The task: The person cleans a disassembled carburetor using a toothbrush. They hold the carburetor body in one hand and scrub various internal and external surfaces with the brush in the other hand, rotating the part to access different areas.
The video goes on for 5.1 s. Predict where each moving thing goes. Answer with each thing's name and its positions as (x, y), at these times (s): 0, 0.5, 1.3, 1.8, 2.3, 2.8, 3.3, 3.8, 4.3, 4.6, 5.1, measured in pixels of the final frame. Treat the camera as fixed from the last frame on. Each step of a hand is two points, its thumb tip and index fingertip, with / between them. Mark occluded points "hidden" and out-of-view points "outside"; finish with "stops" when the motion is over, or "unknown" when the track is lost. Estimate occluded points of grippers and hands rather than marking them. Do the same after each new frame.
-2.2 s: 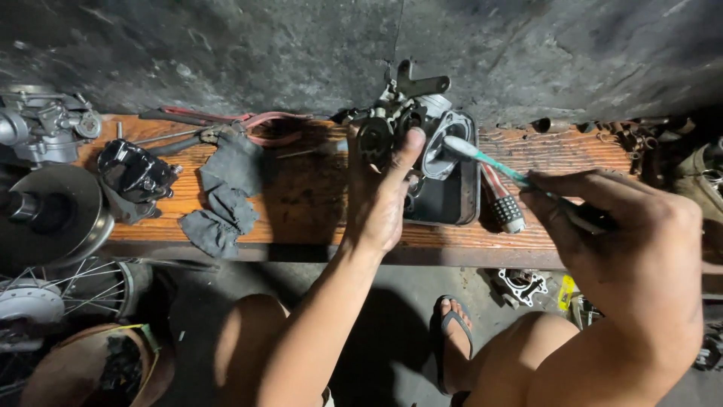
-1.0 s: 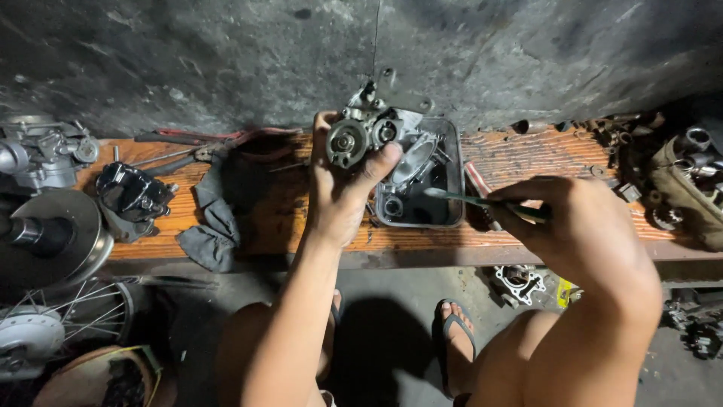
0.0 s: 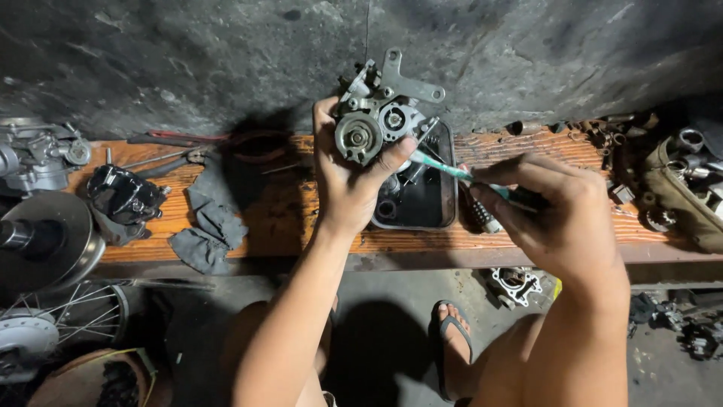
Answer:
metal carburetor body: (383, 127) (376, 125) (373, 126) (372, 128) (370, 128) (368, 120) (369, 115) (390, 132) (393, 138) stops
green and white toothbrush: (469, 179) (487, 158) (490, 165) (469, 183) (471, 173) (461, 180) (503, 178) (470, 210) (487, 150) (469, 168) (499, 175)
left hand: (409, 148)/(362, 109) (399, 144)/(356, 116) (398, 147)/(355, 110) (397, 149)/(353, 114) (395, 148)/(352, 115) (387, 139)/(355, 101) (343, 128)/(370, 114) (345, 115)/(389, 109) (343, 112)/(391, 117) (350, 120)/(392, 124) (370, 133)/(381, 97)
right hand: (483, 196)/(481, 177) (507, 176)/(510, 165) (500, 191)/(509, 172) (485, 204)/(484, 186) (486, 191)/(496, 179) (479, 205)/(477, 188) (532, 201)/(528, 180) (490, 226)/(479, 207) (505, 172)/(515, 151) (483, 189)/(482, 167) (526, 194)/(526, 178)

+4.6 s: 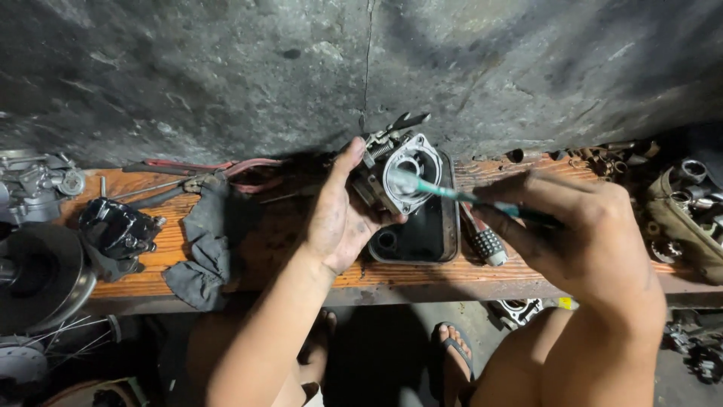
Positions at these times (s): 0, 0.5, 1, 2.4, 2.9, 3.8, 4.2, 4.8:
metal carburetor body: (398, 172) (398, 168) (386, 157) (417, 221) (386, 224) (368, 228) (378, 242) (375, 219)
green and white toothbrush: (472, 199) (502, 205) (464, 211) (484, 246) (463, 275) (464, 297) (443, 269) (469, 252)
left hand: (351, 149)/(393, 151) (372, 163)/(382, 124) (360, 167)/(372, 116) (437, 254)/(372, 159) (410, 255)/(351, 191) (393, 242)/(387, 221) (390, 246)/(399, 230) (380, 227)/(358, 214)
right hand: (486, 220)/(485, 198) (530, 225)/(530, 209) (493, 234)/(487, 215) (506, 272)/(502, 247) (473, 306)/(471, 288) (473, 328)/(474, 308) (450, 297)/(455, 275) (472, 284)/(482, 266)

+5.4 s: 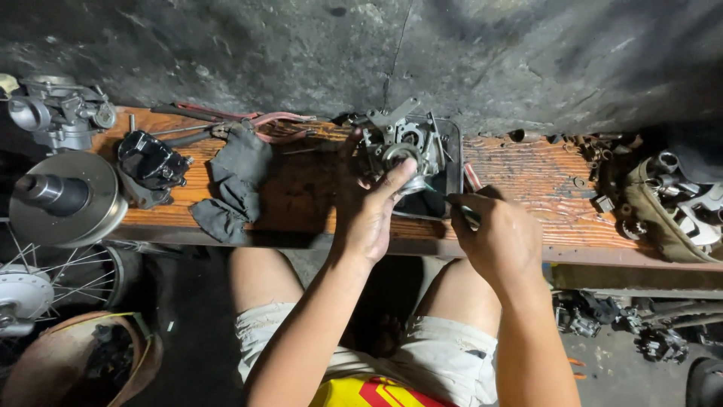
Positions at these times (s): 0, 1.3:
green and white toothbrush: (450, 200) (467, 205)
left hand: (421, 164)/(367, 132) (402, 168)/(391, 147)
right hand: (450, 215)/(453, 203) (472, 226)/(482, 207)

